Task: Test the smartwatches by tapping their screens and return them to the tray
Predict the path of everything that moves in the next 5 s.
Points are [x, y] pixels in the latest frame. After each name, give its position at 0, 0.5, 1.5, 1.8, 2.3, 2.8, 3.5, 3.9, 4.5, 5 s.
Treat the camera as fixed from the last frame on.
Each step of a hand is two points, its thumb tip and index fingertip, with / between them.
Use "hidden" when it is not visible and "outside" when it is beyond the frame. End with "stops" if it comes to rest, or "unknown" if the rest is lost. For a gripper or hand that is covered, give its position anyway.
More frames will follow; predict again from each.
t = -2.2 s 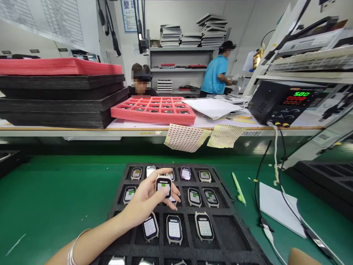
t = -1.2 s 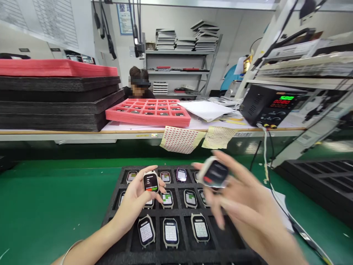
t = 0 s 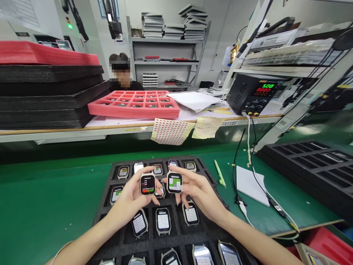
silver square smartwatch: [147, 184] [145, 183] [146, 185] [147, 186] [148, 187] [111, 231] [108, 232] stops
silver square smartwatch: [174, 183] [172, 182] [172, 186] [174, 187] [175, 187] [205, 209] [205, 213] [205, 216] stops
silver square smartwatch: [139, 223] [139, 223] [139, 223] [139, 223] [139, 223] [139, 223] [139, 220] [138, 198] [144, 175] [150, 183]
silver square smartwatch: [191, 213] [191, 213] [191, 213] [191, 213] [191, 213] [191, 213] [185, 213] [187, 194] [168, 173] [172, 179]
left hand: [156, 193]/[156, 168] [157, 188]/[156, 166] [159, 195]/[156, 164] [158, 195]/[157, 165] [160, 194]/[158, 166] [113, 237]/[123, 211] [138, 231]/[134, 212] [144, 208]/[142, 190] [151, 189]/[152, 164] [155, 177]/[161, 167]
right hand: [178, 185]/[170, 166] [178, 185]/[170, 169] [176, 195]/[169, 171] [179, 191]/[170, 172] [180, 194]/[171, 170] [209, 218]/[197, 195] [192, 218]/[188, 207] [192, 203]/[182, 178] [168, 185]/[165, 160] [175, 176]/[167, 164]

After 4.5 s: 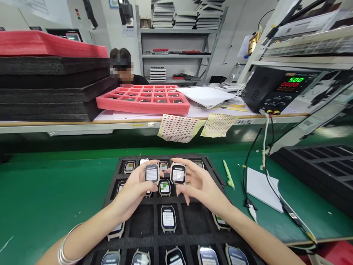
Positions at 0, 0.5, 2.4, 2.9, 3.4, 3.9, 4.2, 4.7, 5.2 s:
silver square smartwatch: [152, 174] [158, 182] hidden hidden hidden [157, 182] [152, 178] stops
silver square smartwatch: [178, 174] [183, 180] hidden hidden [177, 176] [184, 180] [180, 180] [182, 184] [178, 186]
left hand: [159, 188]/[160, 163] [163, 176]/[169, 166] unknown
right hand: [177, 185]/[174, 159] [185, 176]/[176, 164] unknown

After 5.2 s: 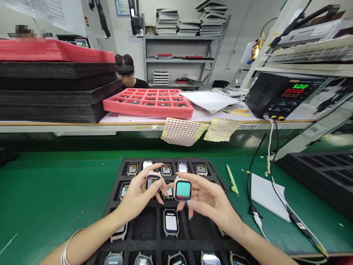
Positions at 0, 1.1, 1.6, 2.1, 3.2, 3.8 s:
silver square smartwatch: [154, 181] [155, 194] [140, 224] [138, 232] stops
silver square smartwatch: [183, 189] [192, 215] hidden hidden [197, 225] [197, 225]
silver square smartwatch: [171, 222] [171, 222] [171, 222] [162, 228] [171, 204] [171, 213]
silver square smartwatch: [114, 260] [114, 260] [114, 260] outside [128, 233] [126, 230]
left hand: [162, 180]/[163, 162] [162, 204]/[159, 171] [138, 234]/[145, 214] outside/[108, 264] [146, 211]/[147, 184] [146, 197]/[154, 184]
right hand: [187, 200]/[179, 172] [200, 226]/[185, 205] [175, 232]/[170, 217] [173, 229]/[160, 211] [171, 191]/[164, 179] [175, 201]/[167, 184]

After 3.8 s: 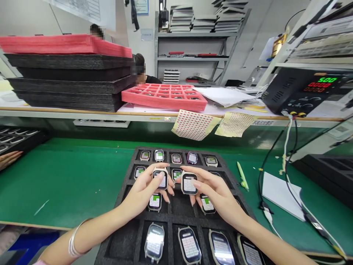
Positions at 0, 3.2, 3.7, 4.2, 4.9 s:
silver square smartwatch: [189, 183] [194, 169] [198, 176] [194, 178] [192, 181]
silver square smartwatch: [160, 179] hidden [180, 178] [174, 177] [168, 181]
right hand: [191, 179]/[182, 167] [194, 177]/[189, 154] [195, 172]/[189, 162] [194, 184]/[186, 159] [196, 184]/[186, 164]

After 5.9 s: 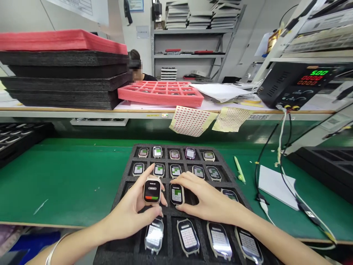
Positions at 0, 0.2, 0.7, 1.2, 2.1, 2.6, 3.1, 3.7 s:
silver square smartwatch: [152, 191] [149, 188] [146, 189] [147, 189] hidden hidden hidden [129, 230]
silver square smartwatch: [154, 235] [154, 235] [154, 235] [154, 235] [154, 233] [156, 192] [158, 148] [168, 175]
silver square smartwatch: [188, 236] [188, 236] [188, 236] [188, 236] [185, 233] hidden hidden [193, 174]
left hand: [163, 203]/[157, 162] [161, 195]/[157, 162] [157, 185]/[160, 167] [161, 200]/[155, 162] [148, 248]/[148, 223] unknown
right hand: [180, 206]/[170, 185] [179, 202]/[169, 180] [181, 203]/[169, 183] [181, 202]/[169, 184] [188, 237]/[174, 226] unknown

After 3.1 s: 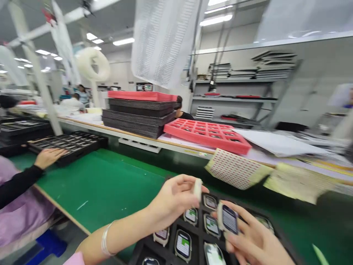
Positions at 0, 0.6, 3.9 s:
silver square smartwatch: [197, 191] [206, 227] [195, 186]
silver square smartwatch: hidden [238, 242] [246, 232]
left hand: [201, 205]/[200, 186] [212, 238]/[214, 214] [216, 205]/[204, 180]

